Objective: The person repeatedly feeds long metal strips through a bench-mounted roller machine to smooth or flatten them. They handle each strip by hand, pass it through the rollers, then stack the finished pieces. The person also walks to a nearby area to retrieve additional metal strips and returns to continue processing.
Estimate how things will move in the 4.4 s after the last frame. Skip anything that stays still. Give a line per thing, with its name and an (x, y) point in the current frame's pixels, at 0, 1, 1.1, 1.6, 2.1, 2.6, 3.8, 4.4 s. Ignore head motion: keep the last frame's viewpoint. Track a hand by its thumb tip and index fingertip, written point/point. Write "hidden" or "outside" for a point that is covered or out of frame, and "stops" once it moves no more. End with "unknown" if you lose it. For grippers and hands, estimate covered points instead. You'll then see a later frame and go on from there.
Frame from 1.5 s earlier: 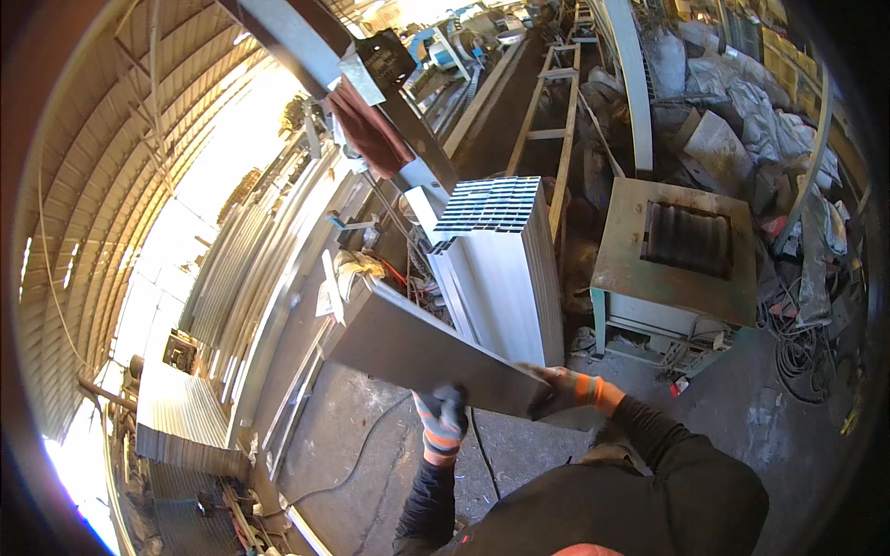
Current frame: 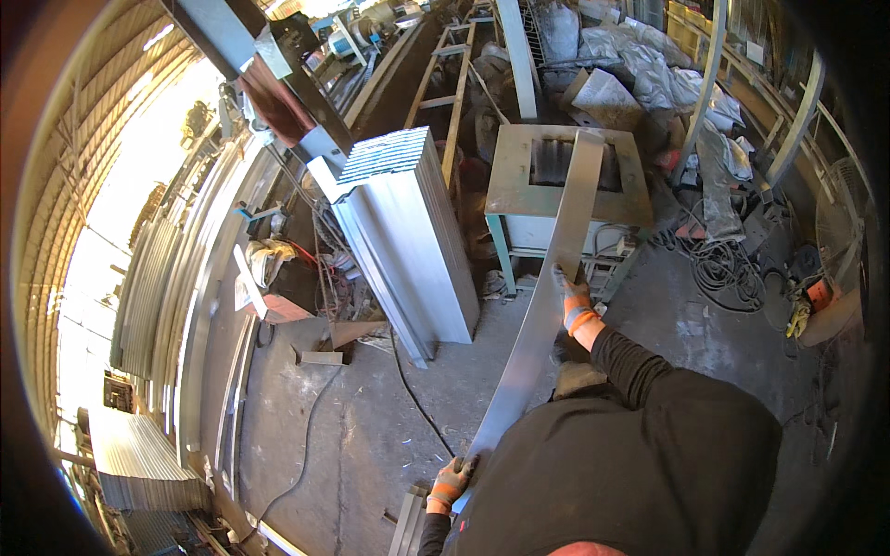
pair of long rectangular metal tubes: (540, 320) (586, 167) (588, 173) (573, 252) (589, 322) (582, 208) (578, 306) (578, 177)
left hand: (475, 458)/(465, 458) (573, 214)/(588, 228) (573, 222)/(589, 235) (551, 350)/(570, 365) (547, 447)/(556, 454) (574, 295)/(573, 288) (557, 439)/(541, 442) (591, 264)/(572, 254)
right hand: (556, 268)/(565, 259) (577, 119)/(579, 107) (580, 124)/(582, 111) (569, 209)/(573, 186) (582, 289)/(591, 261) (575, 179)/(569, 165) (564, 305)/(566, 285) (565, 153)/(566, 144)

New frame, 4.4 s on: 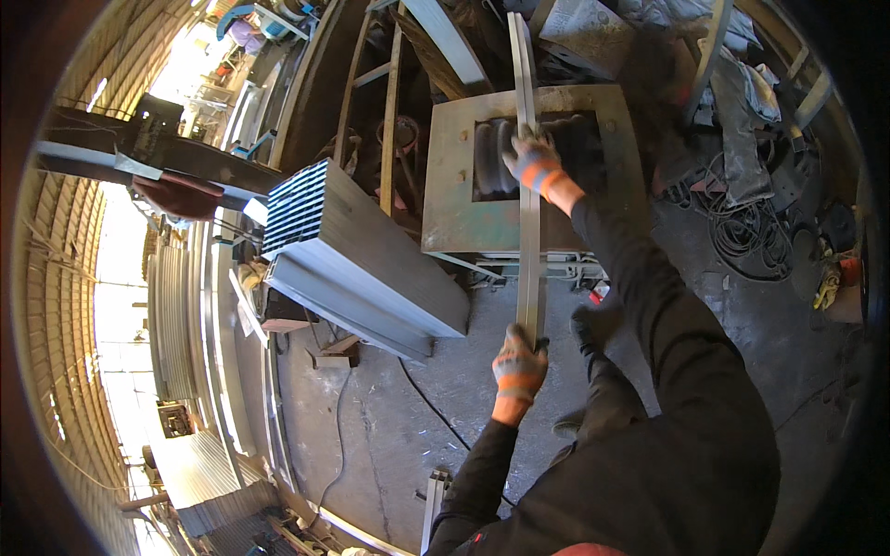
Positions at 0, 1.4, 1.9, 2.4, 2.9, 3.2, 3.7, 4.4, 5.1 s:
pair of long rectangular metal tubes: (530, 202) (520, 388) (527, 380) (518, 379) (523, 329) (546, 245) (547, 192) (539, 380) (534, 207)
left hand: (546, 341)/(520, 330) (492, 519)/(488, 499) (494, 504)/(496, 487) (497, 500)/(494, 483) (504, 460)/(473, 442) (535, 384)/(525, 374) (547, 313)/(547, 299) (512, 517)/(504, 512) (537, 334)/(518, 321)
right hand: (510, 156)/(512, 136) (485, 404)/(487, 378) (503, 371)/(500, 343) (508, 358)/(543, 310) (522, 305)/(545, 262) (526, 219)/(535, 186) (523, 156)/(524, 135) (503, 438)/(507, 413) (525, 154)/(523, 136)

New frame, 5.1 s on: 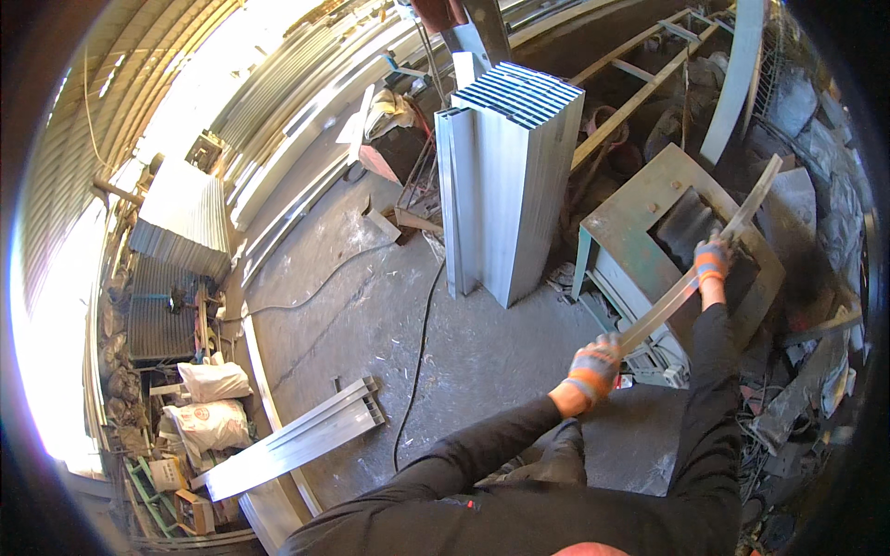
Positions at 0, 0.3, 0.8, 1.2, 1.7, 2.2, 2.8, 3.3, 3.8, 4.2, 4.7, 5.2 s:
pair of long rectangular metal tubes: (688, 282) (697, 282) (573, 390) (508, 424) (381, 416) (560, 392) (677, 314) (676, 321) (578, 394) (597, 381) (682, 294) (643, 335)
left hand: (612, 364)/(609, 342) (610, 374)/(608, 349) (452, 474)/(442, 456) (379, 482)/(378, 467) (305, 473)/(269, 476) (402, 424)/(392, 401) (594, 363)/(596, 393) (598, 374)/(595, 400) (462, 448)/(457, 466) (480, 431)/(481, 442) (625, 342)/(605, 339) (548, 400)/(535, 395)
right hand: (707, 243)/(716, 231) (707, 249)/(715, 237) (562, 376)/(578, 359) (481, 445)/(491, 414) (387, 421)/(373, 403) (538, 410)/(565, 385) (715, 254)/(719, 244) (715, 261)/(721, 251) (599, 366)/(612, 350) (632, 354)/(643, 334) (712, 230)/(729, 222) (666, 287)/(689, 271)

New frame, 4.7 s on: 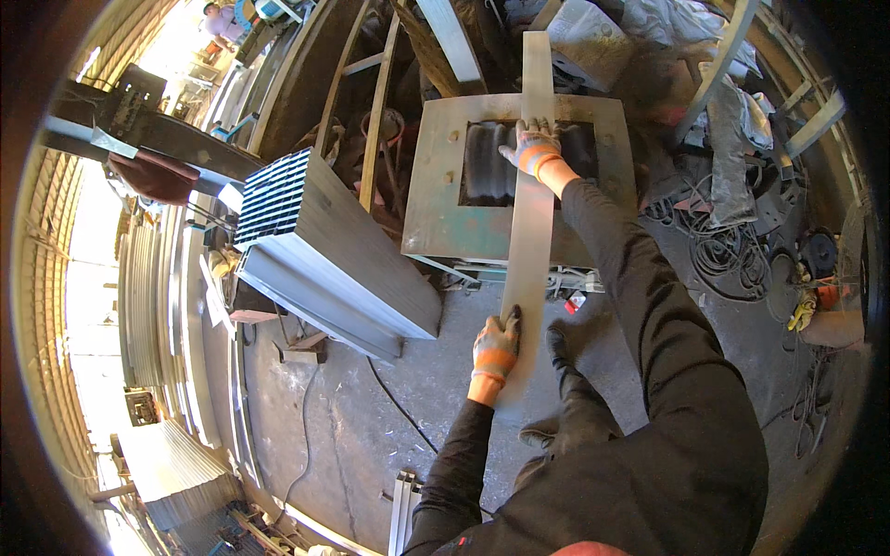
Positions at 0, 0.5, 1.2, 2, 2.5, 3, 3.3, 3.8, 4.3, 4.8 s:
pair of long rectangular metal tubes: (531, 229) (526, 299) (515, 387) (532, 229) (511, 377) (526, 314) (534, 232) (516, 355) (481, 447) (474, 481)
left hand: (515, 319)/(500, 327) (501, 412)/(491, 414) (499, 500)/(477, 486) (525, 368)/(504, 358) (491, 505)/(475, 494) (502, 439)/(506, 429) (531, 320)/(510, 323) (495, 469)/(480, 461) (468, 532)/(448, 529) (441, 529)/(444, 522)
right hand: (512, 146)/(522, 122) (508, 243)/(516, 209) (507, 337)/(507, 308) (527, 172)/(532, 139) (500, 363)/(515, 332) (537, 252)/(542, 218) (511, 151)/(525, 128) (495, 320)/(511, 287) (461, 433)/(506, 395) (508, 443)/(506, 441)

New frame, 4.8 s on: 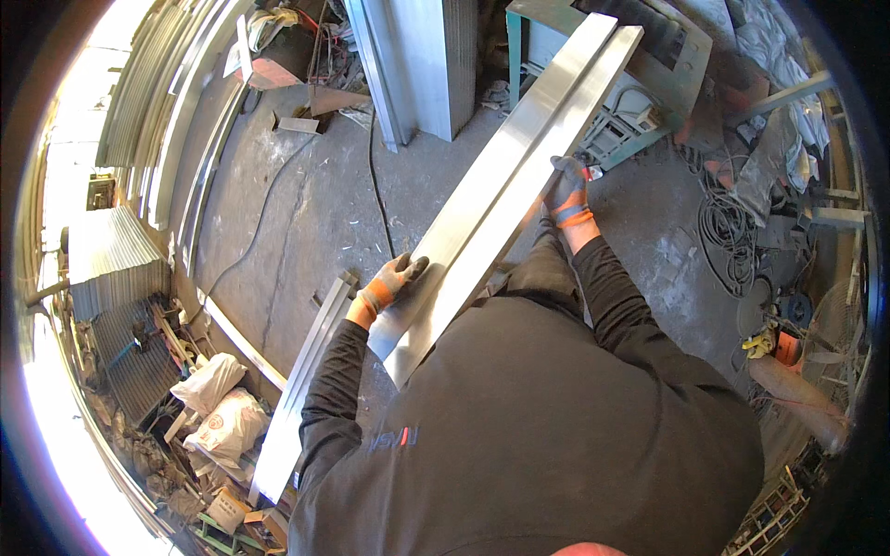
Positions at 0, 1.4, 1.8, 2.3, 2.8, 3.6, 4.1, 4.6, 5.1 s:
pair of long rectangular metal tubes: (498, 195) (610, 68) (633, 38) (592, 96) (562, 143) (623, 43) (599, 87) (540, 154) (413, 136)
left hand: (421, 260)/(421, 263) (562, 138)/(548, 147) (606, 62)/(594, 78) (516, 193)/(507, 201) (466, 278)/(444, 274) (589, 64)/(583, 68) (519, 165)/(515, 171) (431, 277)/(429, 270) (244, 220)/(229, 199)
right hand: (558, 157)/(554, 158) (617, 37)/(624, 23) outside (586, 69)/(602, 55) (532, 136)/(568, 112) (639, 6)/outside (604, 65)/(611, 49) (538, 164)/(540, 130) (459, 107)/(441, 86)

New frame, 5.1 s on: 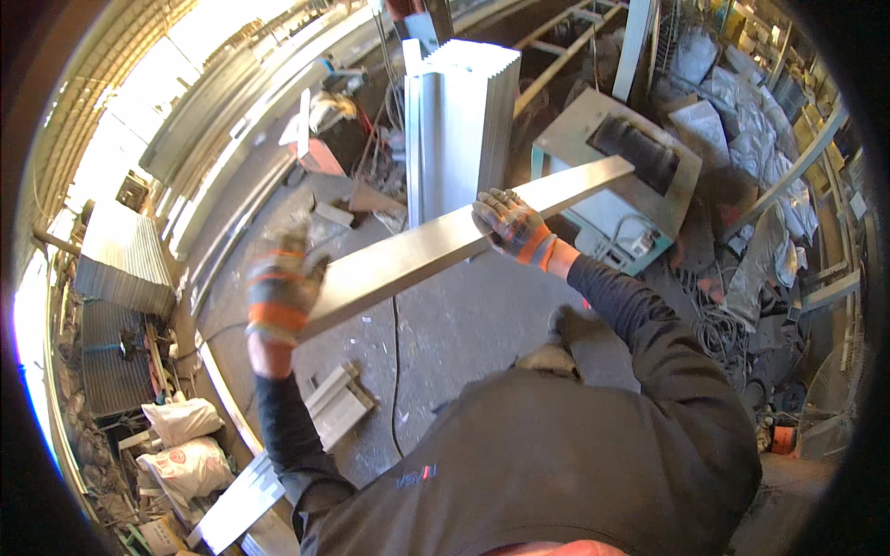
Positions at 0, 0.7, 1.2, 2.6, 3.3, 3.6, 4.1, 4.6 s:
pair of long rectangular metal tubes: (452, 239) (605, 165) (613, 195) (577, 238) (631, 164) (624, 174) (552, 250) (520, 295)
left hand: (311, 263)/(303, 243) (477, 318)/(465, 312) (555, 260)/(539, 269) (472, 359)/(455, 349) (607, 207)/(584, 206) (586, 232)/(562, 234) (463, 351)/(448, 348) (437, 400)/(443, 390)
right hand: (489, 223)/(478, 204) (619, 149)/(617, 140) (619, 160)/(633, 154) (565, 225)/(601, 207) (634, 132)/(645, 129) (625, 146)/(637, 140) (544, 241)/(567, 220) (510, 298)/(513, 293)

